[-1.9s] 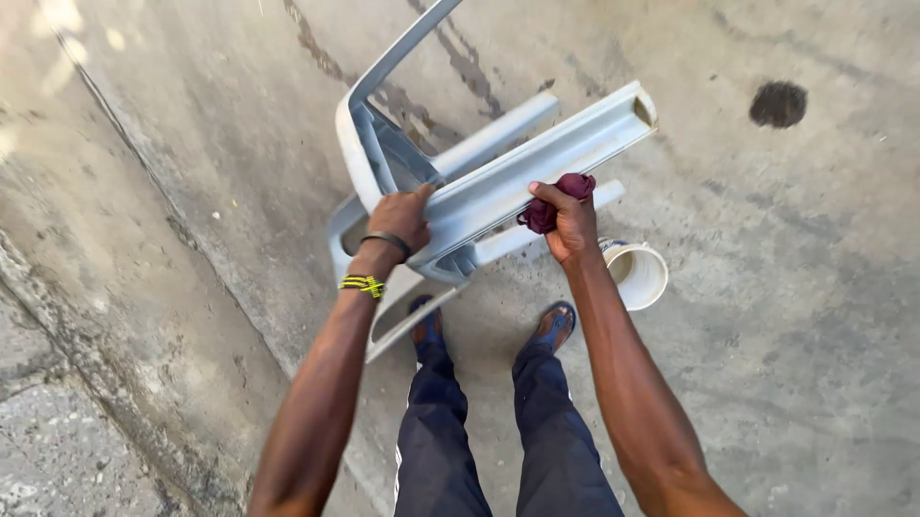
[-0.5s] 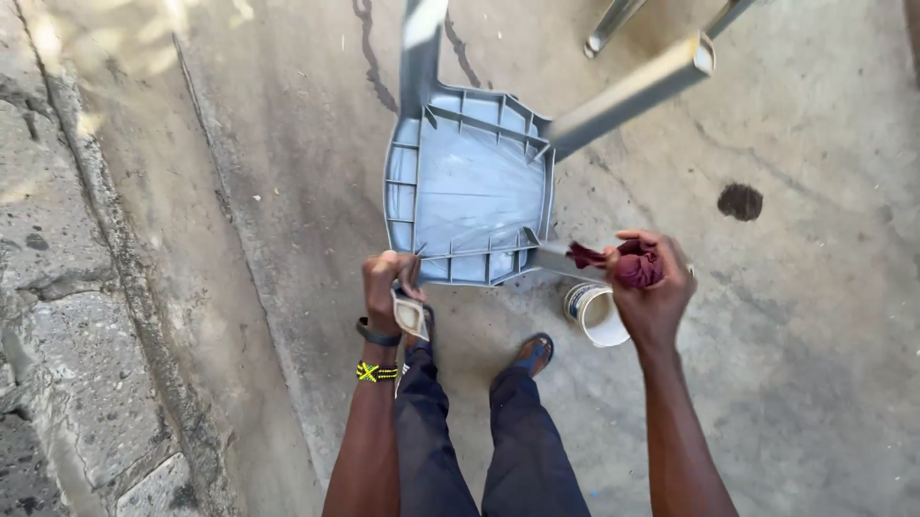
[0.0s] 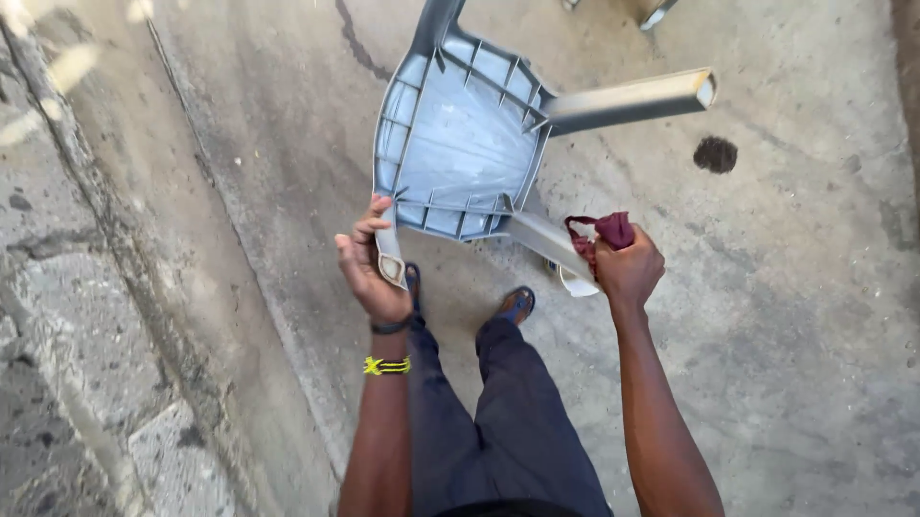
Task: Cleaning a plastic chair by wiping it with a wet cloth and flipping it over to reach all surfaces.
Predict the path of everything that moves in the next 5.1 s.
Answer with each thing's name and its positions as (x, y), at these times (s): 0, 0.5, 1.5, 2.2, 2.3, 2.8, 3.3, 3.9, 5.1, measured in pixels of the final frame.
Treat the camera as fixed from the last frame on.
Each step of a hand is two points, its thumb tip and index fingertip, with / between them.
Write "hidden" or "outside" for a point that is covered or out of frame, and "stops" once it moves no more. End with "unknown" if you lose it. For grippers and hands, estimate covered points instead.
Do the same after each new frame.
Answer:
grey plastic chair: (460, 141) (467, 121) (440, 122) (472, 135) (474, 135) (475, 136) (474, 124) (537, 132) (570, 126)
maroon cloth: (609, 233) (559, 229) (442, 209) (418, 190) (424, 195) (434, 210) (464, 217) (489, 217) (495, 236)
left hand: (336, 234)/(385, 233) (395, 181)/(385, 220) (397, 214)/(369, 249) (422, 229)/(396, 257) (422, 227)/(396, 255) (425, 227)/(400, 256) (410, 208)/(386, 238) (471, 215)/(449, 250) (515, 213)/(497, 234)
right hand: (601, 240)/(614, 244) (546, 242)/(564, 219) (432, 217)/(455, 209) (405, 211)/(406, 182) (404, 214)/(406, 184) (412, 206)/(414, 201) (456, 228)/(466, 224) (482, 223)/(492, 230) (487, 239)/(506, 239)

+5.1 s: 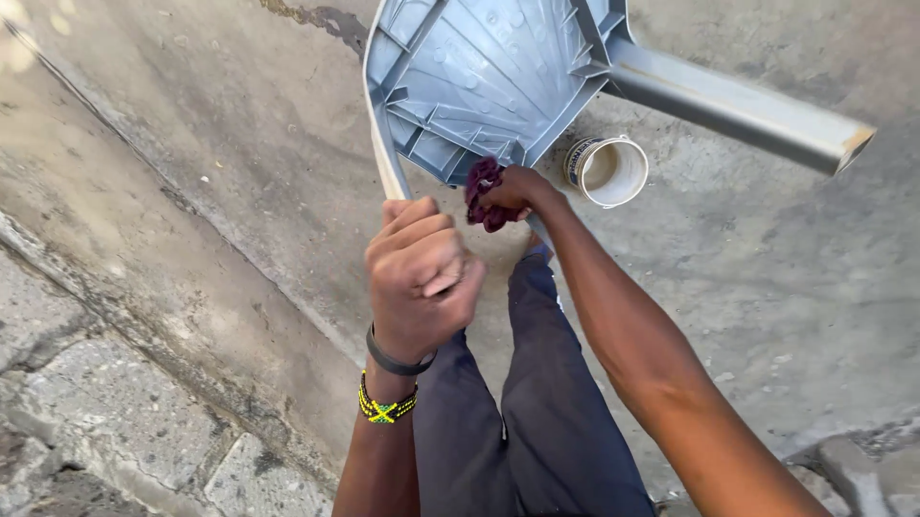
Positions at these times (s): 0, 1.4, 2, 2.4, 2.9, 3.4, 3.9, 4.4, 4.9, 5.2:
grey plastic chair: (489, 69) (575, 43) (507, 69) (541, 103) (570, 82) (558, 73) (585, 65) (577, 48) (591, 33) (563, 6)
maroon cloth: (487, 195) (562, 144) (524, 161) (589, 98) (590, 97) (575, 152) (581, 124) (613, 89) (550, 139) (567, 93)
left hand: (452, 239)/(428, 293) (468, 164)/(440, 189) (446, 140)/(404, 149) (457, 127)/(410, 148) (466, 140)/(437, 156) (486, 102)/(444, 124) (473, 52)/(432, 67) (487, 56)/(451, 72) (503, 23)/(451, 48) (475, 3)/(420, 13)
right hand: (476, 204)/(502, 193) (563, 153)/(549, 138) (537, 175)/(510, 155) (593, 137)/(597, 101) (582, 122)/(582, 92) (588, 146)/(581, 126) (576, 128)/(578, 124) (590, 112)/(586, 89) (547, 129)/(537, 130) (559, 137)/(558, 93)

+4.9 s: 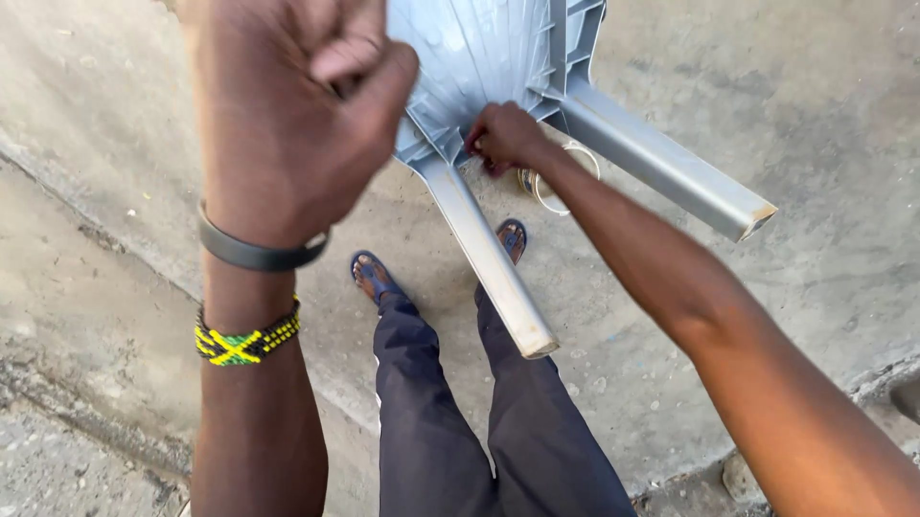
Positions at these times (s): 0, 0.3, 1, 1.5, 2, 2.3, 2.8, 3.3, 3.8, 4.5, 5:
grey plastic chair: (482, 57) (440, 27) (452, 45) (493, 44) (442, 36) (396, 65) (354, 64) (339, 54) (346, 96) (314, 59) (314, 46)
maroon cloth: (489, 151) (502, 103) (447, 162) (453, 175) (452, 139) (447, 125) (438, 99) (525, 122) (386, 9) (300, 27) (297, 11)
left hand: (378, 46)/(301, 84) (336, 24)/(243, 43) (301, 46)/(208, 82) (372, 83)/(291, 100) (374, 112)/(304, 120) (360, 121)/(284, 121) (290, 157)/(218, 176) (251, 170)/(166, 190) (278, 200)/(198, 228) (293, 252)/(210, 283) (245, 253)/(164, 276)
right hand: (485, 141)/(474, 143) (499, 148)/(493, 103) (453, 170)/(445, 159) (455, 188)/(442, 172) (436, 152)/(446, 130) (425, 122)/(434, 103) (394, 111)/(401, 107) (529, 123)/(546, 99) (380, 28)/outside (308, 59)/(314, 49) (292, 34)/(288, 10)

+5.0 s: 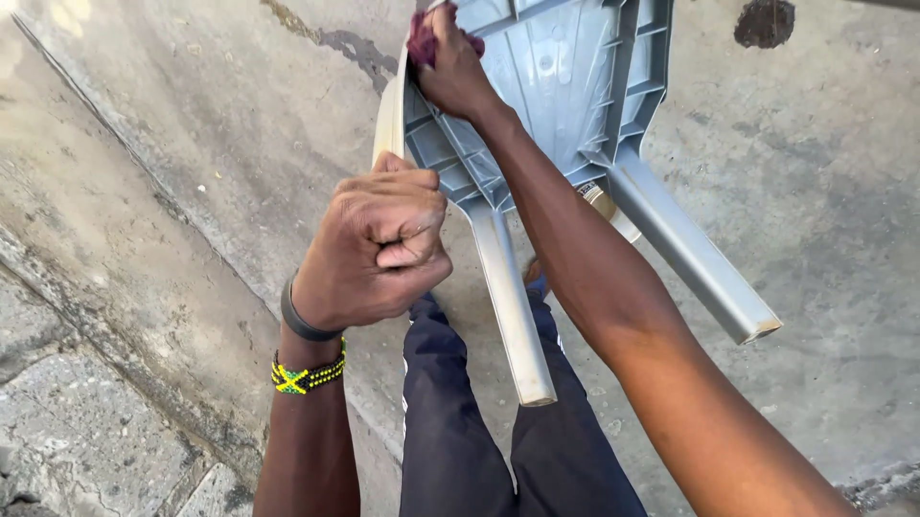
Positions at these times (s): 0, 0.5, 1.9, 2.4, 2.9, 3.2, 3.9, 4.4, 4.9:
grey plastic chair: (535, 89) (602, 71) (498, 97) (494, 167) (478, 267) (463, 336) (471, 359) (478, 354) (499, 368)
maroon cloth: (428, 40) (438, 53) (610, 264) (585, 316) (549, 400) (585, 288) (492, 151) (473, 142) (501, 148)
left hand: (422, 244)/(384, 253) (458, 228)/(399, 259) (421, 243)/(372, 294) (434, 355)/(379, 422) (399, 413)/(343, 455) (394, 414)/(341, 451) (416, 442)/(368, 480) (430, 454)/(384, 487) (471, 469)/(443, 497)
right hand: (419, 59)/(422, 39) (432, 101)/(415, 65) (589, 282)/(623, 251) (589, 373)/(583, 337) (559, 409)/(564, 404) (567, 286)/(575, 263) (450, 170)/(486, 148) (459, 186)/(464, 186) (478, 171)/(487, 160)

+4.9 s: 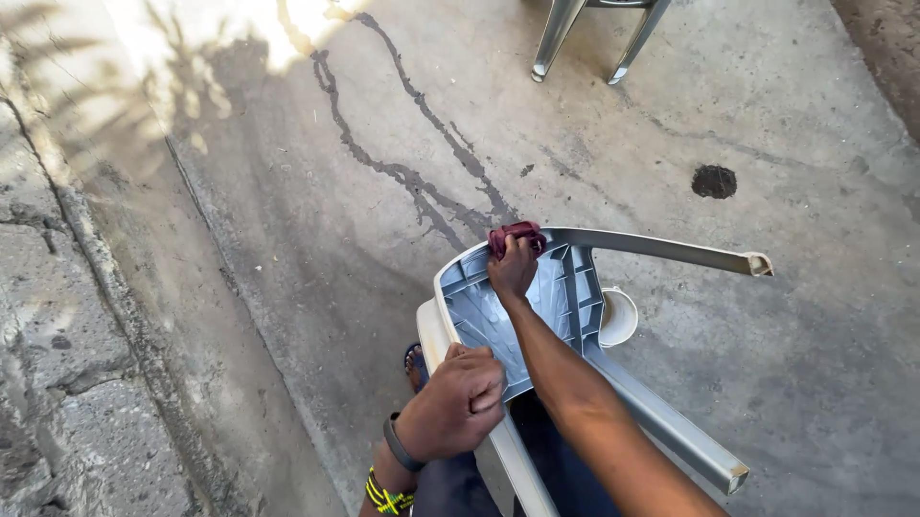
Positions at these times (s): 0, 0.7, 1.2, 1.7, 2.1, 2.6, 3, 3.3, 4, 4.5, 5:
grey plastic chair: (517, 319) (515, 307) (517, 311) (532, 303) (567, 323) (568, 307) (563, 306) (550, 299) (526, 287) (539, 306) (505, 314)
maroon cloth: (516, 238) (507, 231) (500, 235) (479, 258) (499, 267) (477, 255) (462, 254) (461, 248) (469, 256) (482, 246) (464, 280)
left hand: (495, 397)/(478, 397) (480, 348)/(482, 345) (480, 352)/(480, 346) (486, 336)/(488, 333) (506, 355)/(514, 351) (508, 324)/(514, 315) (486, 291)/(492, 295) (476, 283)/(482, 286) (448, 262)/(452, 268) (485, 318)/(491, 314) (430, 310)/(435, 306)
right hand: (498, 253)/(506, 246) (488, 247)/(491, 249) (480, 260)/(486, 242) (482, 281)/(470, 257) (479, 277)/(477, 258) (470, 270)/(467, 255) (447, 274)/(442, 250) (441, 276)/(441, 252) (466, 255)/(460, 243) (469, 239)/(482, 240) (466, 267)/(462, 247)

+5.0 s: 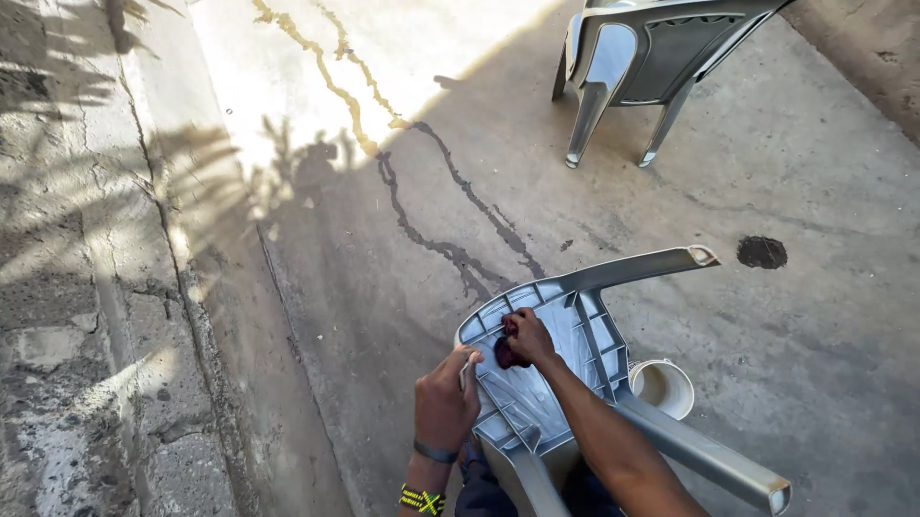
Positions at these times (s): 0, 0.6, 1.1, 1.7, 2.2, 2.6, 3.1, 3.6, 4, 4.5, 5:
grey plastic chair: (543, 366) (538, 380) (546, 369) (545, 355) (540, 356) (536, 363) (547, 368) (516, 402) (623, 378) (621, 390) (631, 374)
maroon cloth: (509, 348) (533, 326) (570, 335) (520, 338) (579, 329) (574, 336) (561, 347) (540, 370) (550, 358) (549, 350) (548, 341)
left hand: (477, 360)/(481, 358) (454, 374)/(461, 365) (476, 366)/(486, 364) (463, 358)/(472, 360) (451, 381)/(460, 388) (424, 385)/(434, 392) (418, 392)/(426, 392) (646, 332)/(642, 308) (682, 322)/(657, 352) (673, 317)/(658, 349) (661, 310)/(661, 331)
right hand: (510, 335)/(506, 317) (533, 335)/(529, 310) (568, 330)/(578, 315) (540, 353)/(522, 342) (571, 331)/(580, 317) (573, 337)/(572, 315) (559, 345)/(575, 328) (554, 352)/(559, 347) (561, 339)/(568, 331) (549, 328)/(556, 328) (556, 322)/(562, 315)

